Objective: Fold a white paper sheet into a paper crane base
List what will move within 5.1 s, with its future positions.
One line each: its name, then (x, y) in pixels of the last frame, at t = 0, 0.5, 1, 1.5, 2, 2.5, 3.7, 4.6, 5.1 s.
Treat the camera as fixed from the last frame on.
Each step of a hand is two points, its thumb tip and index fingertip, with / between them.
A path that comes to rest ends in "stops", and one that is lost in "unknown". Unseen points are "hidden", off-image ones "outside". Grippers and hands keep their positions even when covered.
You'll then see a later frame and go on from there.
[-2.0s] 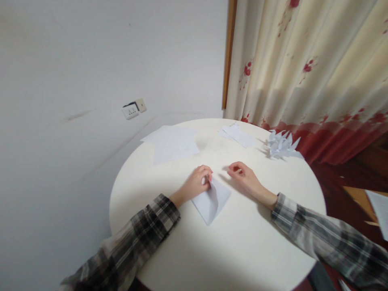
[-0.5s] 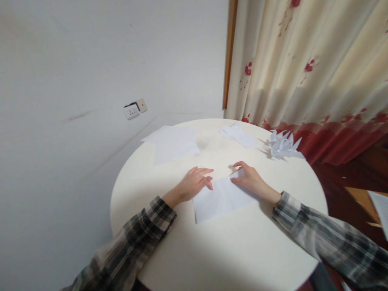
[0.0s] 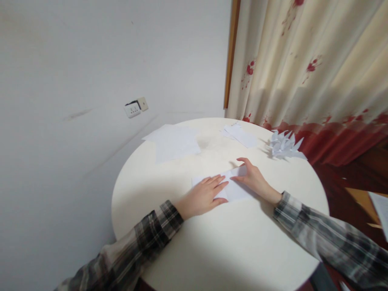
white folded paper sheet: (229, 188) (224, 193) (223, 191) (224, 191) (223, 191) (222, 191) (223, 189) (228, 193) (230, 191)
left hand: (227, 202)/(229, 184) (222, 191)/(226, 183) (220, 192)/(223, 180) (220, 192)/(225, 182) (220, 191)/(225, 181) (219, 192)/(224, 183) (224, 191)/(227, 182) stops
right hand: (235, 176)/(237, 161) (235, 193)/(229, 193) (237, 205)/(227, 204) (235, 206)/(226, 204) (235, 205)/(225, 202) (236, 208)/(225, 203) (233, 198)/(226, 199) (234, 189)/(226, 184) (243, 197)/(231, 187)

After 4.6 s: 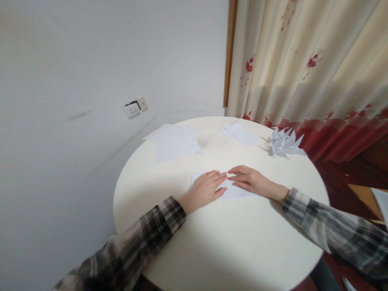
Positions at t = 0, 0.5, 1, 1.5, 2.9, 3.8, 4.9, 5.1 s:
white folded paper sheet: (229, 188) (231, 187) (232, 188) (232, 187) (221, 192) (219, 183) (218, 187) (218, 188)
left hand: (226, 189)/(229, 178) (225, 189)/(230, 179) (225, 189)/(229, 179) (225, 189)/(229, 179) (217, 176)/(223, 171) (212, 170)/(210, 171) (213, 172)/(217, 168) (211, 173)/(216, 170)
right hand: (235, 185)/(227, 180) (244, 192)/(232, 182) (253, 198)/(238, 182) (254, 181)/(241, 178) (228, 182)/(230, 179) (246, 164)/(246, 165) (250, 163)/(248, 163) (251, 163)/(247, 162)

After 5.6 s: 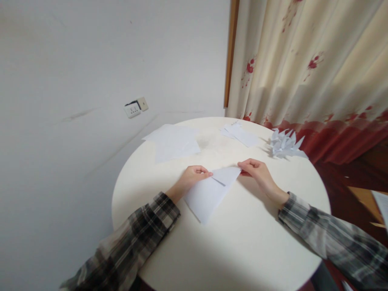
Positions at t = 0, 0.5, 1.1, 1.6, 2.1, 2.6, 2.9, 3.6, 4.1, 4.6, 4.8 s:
white folded paper sheet: (210, 192) (210, 197) (217, 189) (209, 192) (222, 190) (226, 185) (221, 187) stops
left hand: (212, 174)/(209, 176) (215, 181)/(215, 178) (214, 173)/(215, 172) (209, 178)/(206, 181) (208, 180)/(217, 188) (215, 186)/(220, 177) stops
right hand: (240, 163)/(240, 168) (234, 169)/(236, 170) (248, 154)/(236, 160) (235, 175)/(221, 173) (234, 176)/(235, 173) (233, 169)/(233, 162) (230, 189)/(223, 189) (229, 202)/(218, 201) stops

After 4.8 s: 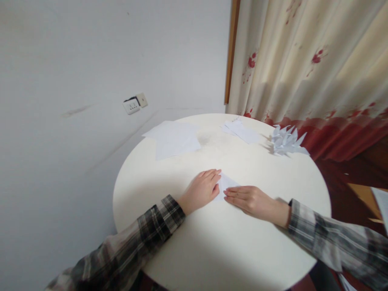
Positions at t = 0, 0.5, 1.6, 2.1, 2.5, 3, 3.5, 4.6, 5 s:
white folded paper sheet: (223, 186) (224, 186) (225, 187) (225, 187) (226, 189) (231, 192) stops
left hand: (217, 185)/(223, 178) (220, 186)/(227, 178) (224, 190)/(226, 178) (224, 190)/(227, 178) (224, 190)/(227, 179) (226, 192)/(229, 180) (224, 192)/(227, 180) (222, 190)/(225, 179) (223, 194)/(226, 179)
right hand: (234, 202)/(224, 201) (237, 203)/(224, 201) (237, 199)/(230, 200) (237, 199)/(229, 200) (237, 194)/(229, 194) (225, 179)/(229, 176) (243, 193)/(241, 182) (252, 204)/(247, 187) (237, 188)/(245, 186)

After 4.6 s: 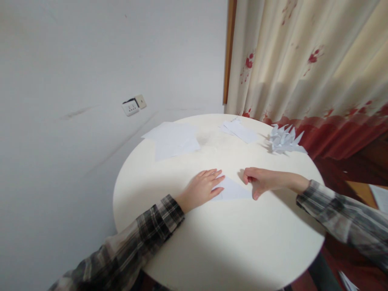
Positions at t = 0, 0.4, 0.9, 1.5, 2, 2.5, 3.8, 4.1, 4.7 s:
white folded paper sheet: (230, 189) (231, 189) (232, 189) (228, 189) (227, 188) (220, 160) (224, 175) (224, 175) (232, 181)
left hand: (223, 189)/(226, 178) (224, 193)/(226, 177) (228, 203)/(228, 177) (224, 201)/(225, 176) (224, 201)/(226, 181) (210, 168)/(215, 168) (223, 169)/(226, 173) (223, 170)/(227, 174) (227, 184)/(229, 188)
right hand: (253, 202)/(248, 185) (238, 186)/(246, 185) (225, 177)/(229, 173) (229, 179)/(221, 176) (229, 185)/(222, 176) (254, 148)/(239, 151) (224, 177)/(227, 172) (224, 177)/(228, 171) (228, 174)/(228, 161)

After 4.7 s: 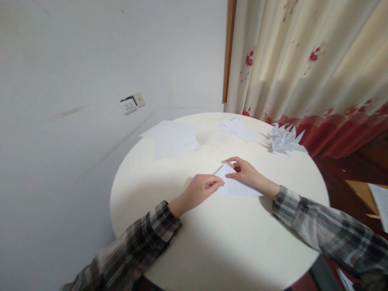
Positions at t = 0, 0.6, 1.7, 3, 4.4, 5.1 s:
white folded paper sheet: (229, 183) (225, 187) (223, 181) (224, 179) (229, 187) (235, 194)
left hand: (224, 187)/(226, 190) (218, 190)/(227, 185) (215, 187)/(224, 182) (220, 185)/(226, 177) (220, 188)/(224, 179) (226, 196)/(226, 183)
right hand: (226, 176)/(226, 162) (226, 195)/(220, 172) (234, 201)/(222, 195) (232, 199)/(222, 194) (228, 177)/(230, 178) (227, 189)/(229, 175)

